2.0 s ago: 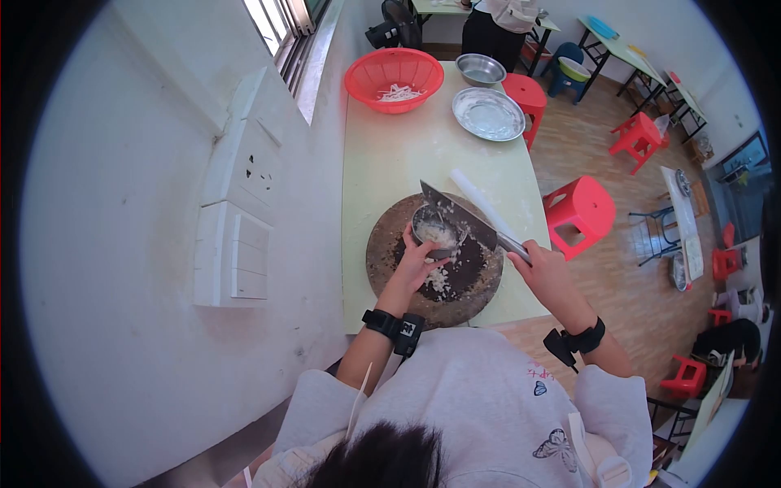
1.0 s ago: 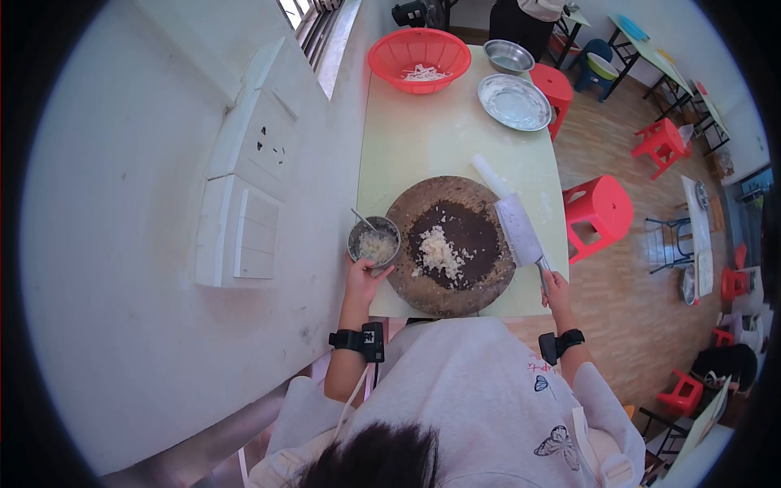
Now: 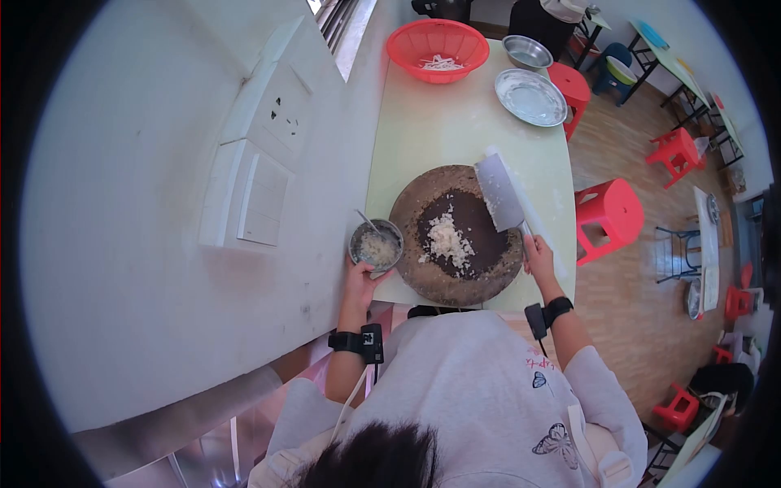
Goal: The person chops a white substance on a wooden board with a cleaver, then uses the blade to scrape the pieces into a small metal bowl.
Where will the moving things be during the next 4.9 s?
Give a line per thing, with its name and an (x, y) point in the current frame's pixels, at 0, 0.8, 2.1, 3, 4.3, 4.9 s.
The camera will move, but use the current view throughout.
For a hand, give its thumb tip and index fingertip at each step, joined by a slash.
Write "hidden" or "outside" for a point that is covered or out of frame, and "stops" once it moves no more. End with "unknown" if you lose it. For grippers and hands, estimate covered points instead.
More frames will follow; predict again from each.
steel cleaver: (500, 194) (469, 230) (492, 227) (487, 221) (479, 216) (503, 197)
small metal bowl with spoon: (376, 246) (414, 243) (443, 221) (453, 226) (457, 222) (431, 223)
left hand: (372, 267)/(362, 244) (416, 260)/(389, 239) (442, 241)/(422, 214) (453, 239)/(435, 214) (450, 239)/(434, 213) (422, 240)/(412, 220)
right hand: (526, 236)/(524, 246) (498, 271)/(504, 277) (542, 253)/(544, 268) (534, 257)/(537, 267) (524, 263)/(534, 257) (535, 255)/(539, 257)

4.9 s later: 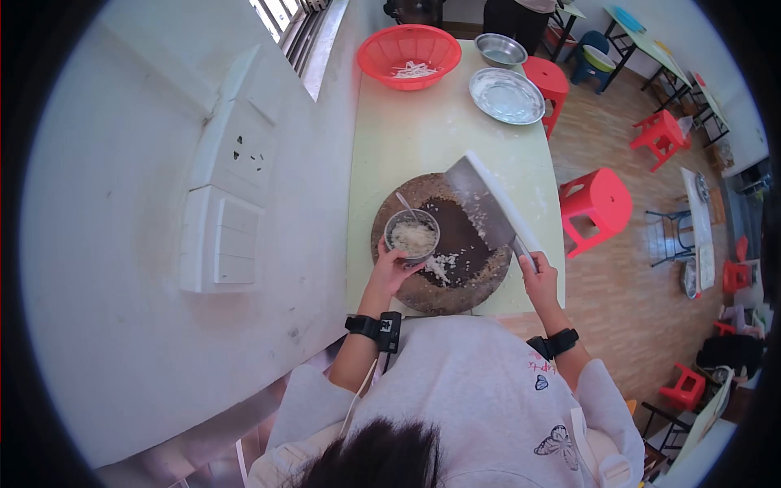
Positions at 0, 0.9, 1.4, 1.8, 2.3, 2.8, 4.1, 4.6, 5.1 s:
steel cleaver: (482, 204) (433, 211) (417, 241) (416, 246) (464, 247) (490, 209) (476, 259) (476, 252) (452, 236)
small metal bowl with spoon: (412, 235) (363, 266) (361, 279) (359, 287) (367, 294) (390, 271) (441, 251) (408, 240) (429, 240)
left hand: (405, 254)/(394, 233) (357, 290)/(348, 267) (356, 302)/(341, 277) (355, 313)/(341, 287) (364, 317)/(351, 295) (382, 293)/(367, 266) (438, 269)/(419, 246) (403, 258)/(385, 237) (423, 261)/(403, 230)
right hand: (519, 260)/(524, 261) (479, 219)/(486, 224) (463, 220)/(457, 208) (452, 204)/(437, 202) (480, 198)/(472, 198) (541, 220)/(539, 210) (477, 304)/(482, 314) (482, 297)/(482, 299) (477, 290)/(487, 290)

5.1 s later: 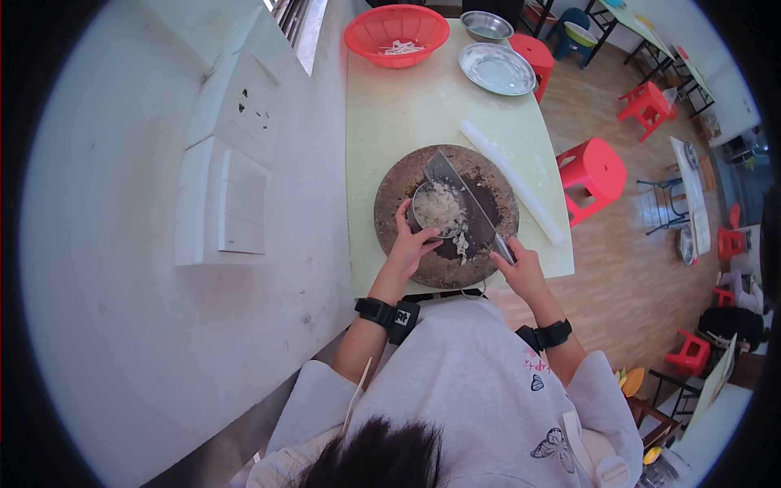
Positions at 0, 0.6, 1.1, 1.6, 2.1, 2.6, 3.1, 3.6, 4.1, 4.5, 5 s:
steel cleaver: (464, 203) (466, 194) (494, 182) (480, 213) (486, 229) (469, 232) (479, 218) (429, 217) (431, 228) (435, 232) (457, 214)
small metal bowl with spoon: (438, 210) (430, 216) (399, 221) stops
left hand: (435, 231)/(411, 203) (428, 238)/(404, 211) (393, 238)/(374, 222) (388, 252)/(365, 247) (475, 246)/(461, 223) (483, 235)/(463, 218) (449, 217)/(422, 196) (452, 240)/(397, 204) (433, 227)/(379, 205) (411, 220)/(365, 205) (403, 220)/(358, 209)
right hand: (494, 255)/(504, 255) (491, 249)/(498, 256) (520, 212)/(522, 223) (521, 215)/(529, 218) (518, 259)/(527, 266) (494, 277)/(498, 289) (507, 253)/(509, 268) (475, 241)/(486, 254) (473, 248)/(485, 260) (477, 252)/(488, 265) (502, 239)/(508, 253)

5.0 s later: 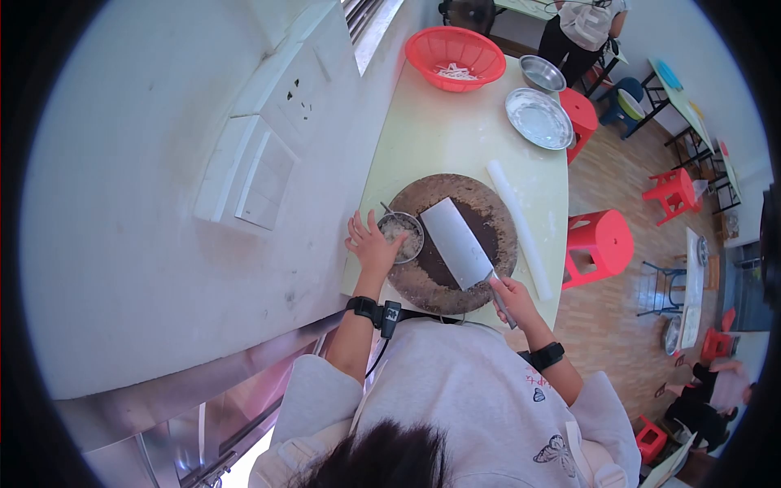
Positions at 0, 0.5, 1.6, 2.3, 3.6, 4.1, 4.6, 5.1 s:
steel cleaver: (458, 245) (467, 239) (486, 247) (488, 249) (481, 251) (481, 251) (487, 245) (479, 230)
small metal bowl with spoon: (400, 237) (400, 237) (400, 237) (401, 237) (429, 155) (422, 119) stops
left hand: (406, 236)/(368, 212) (411, 238)/(402, 233) (408, 242)/(406, 236) (390, 243)/(393, 233) (375, 275)/(372, 267) (368, 287)/(368, 281) (424, 255)/(418, 233) (395, 263)/(370, 245)
right hand: (492, 281)/(494, 295) (497, 275)/(499, 290) (508, 282)/(509, 297) (504, 285)/(512, 293) (447, 161)/(447, 166) (433, 142)/(432, 142) (497, 296)/(512, 290) (498, 273)/(511, 273)

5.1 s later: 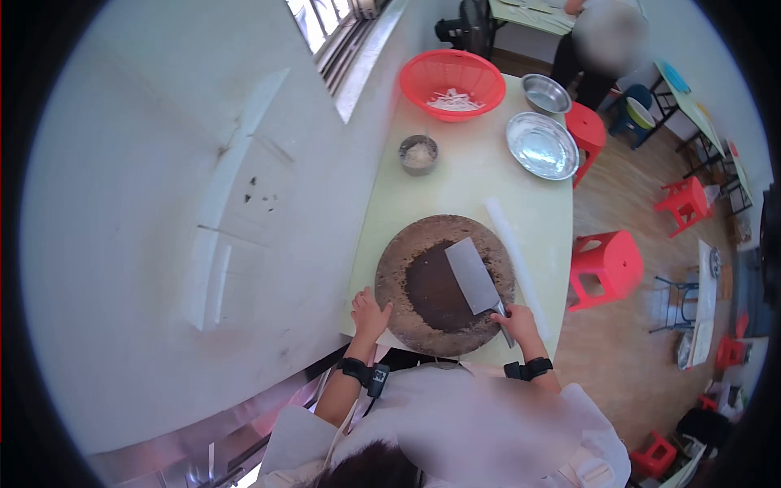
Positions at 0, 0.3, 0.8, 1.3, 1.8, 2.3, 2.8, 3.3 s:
left hand: (391, 307)/(367, 289) (388, 320)/(380, 320) (402, 318)/(389, 323) (445, 291)/(438, 285) (444, 286)/(444, 275) (447, 305)/(453, 304) (395, 322)/(394, 311) (439, 299)/(437, 287)
right hand: (493, 317)/(507, 316) (492, 311)/(515, 305) (507, 299)/(514, 306) (466, 326)/(468, 332) (463, 344)/(464, 343) (453, 348)/(455, 352) (464, 339)/(465, 334) (508, 340)/(510, 334)

